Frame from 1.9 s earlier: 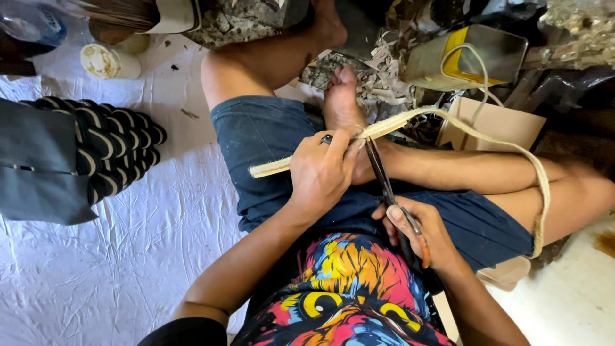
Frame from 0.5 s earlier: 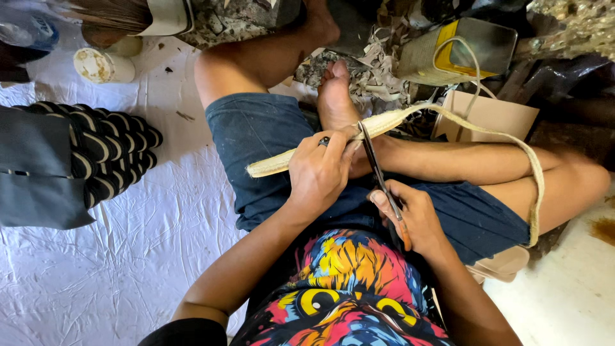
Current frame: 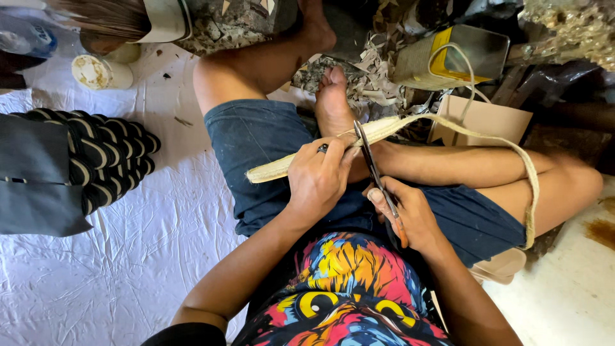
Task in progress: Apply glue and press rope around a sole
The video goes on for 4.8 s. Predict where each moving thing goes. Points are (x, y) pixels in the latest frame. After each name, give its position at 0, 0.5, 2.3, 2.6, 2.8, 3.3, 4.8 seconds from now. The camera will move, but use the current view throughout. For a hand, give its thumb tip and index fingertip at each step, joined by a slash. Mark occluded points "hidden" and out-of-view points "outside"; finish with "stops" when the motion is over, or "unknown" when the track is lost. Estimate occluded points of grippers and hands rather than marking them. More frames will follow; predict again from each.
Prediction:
cream shoe sole with rope edging: (322, 151) (324, 151) (303, 137) (298, 141) (299, 140) (301, 137) (308, 135)
orange-handled scissors: (382, 188) (379, 186) outside outside outside outside hidden
long braided jute rope: (504, 142) (513, 144) (526, 144) stops
thin glue applicator stick: hidden hidden outside outside outside outside (360, 142)
left hand: (357, 148)/(351, 141) (358, 145)/(349, 142) (334, 131)/(329, 122) (328, 133)/(324, 122) (329, 131)/(325, 122) (328, 127)/(324, 117) (336, 128)/(328, 119)
right hand: (367, 190)/(371, 204) (366, 188)/(376, 198) outside unknown

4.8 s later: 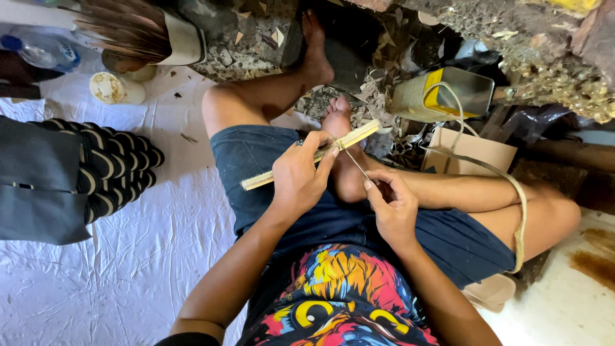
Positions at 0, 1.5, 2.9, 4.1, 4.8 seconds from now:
cream shoe sole with rope edging: (310, 156) (312, 156) (310, 138) (274, 154) (284, 155)
left hand: (336, 151)/(329, 143) (337, 153)/(330, 145) (284, 154)/(261, 123) (271, 131)/(248, 115) (255, 151)/(234, 143)
right hand: (369, 181)/(371, 172) (372, 177)/(373, 168) (328, 153)/(338, 127) (290, 152)/(288, 160) (291, 161)/(291, 155)

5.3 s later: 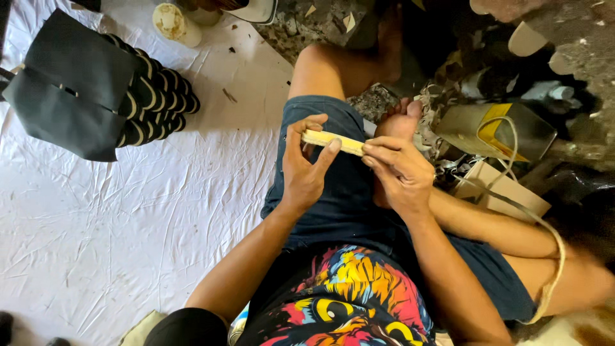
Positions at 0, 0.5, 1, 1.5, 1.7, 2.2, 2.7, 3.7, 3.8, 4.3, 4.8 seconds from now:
cream shoe sole with rope edging: (359, 148) (361, 153) (365, 155) (365, 154) (369, 152) (359, 169) (366, 173) (386, 154) (388, 152) (392, 141) (389, 144)
left hand: (337, 141)/(317, 130) (334, 142)/(316, 133) (334, 143)/(317, 133) (334, 143)/(316, 135) (340, 139)/(319, 129) (346, 122)/(338, 99) (352, 122)/(344, 104) (349, 89)/(400, 87) (356, 83)/(409, 84) (341, 80)/(393, 67) (330, 85)/(387, 73)
right hand: (363, 156)/(363, 148) (355, 156)/(358, 145) (357, 158)/(359, 143) (359, 152)/(357, 147) (359, 157)/(364, 143) (381, 163)/(386, 133) (385, 188)/(393, 142) (409, 215)/(423, 173) (414, 210)/(424, 172) (390, 231)/(448, 181) (404, 241)/(446, 177)

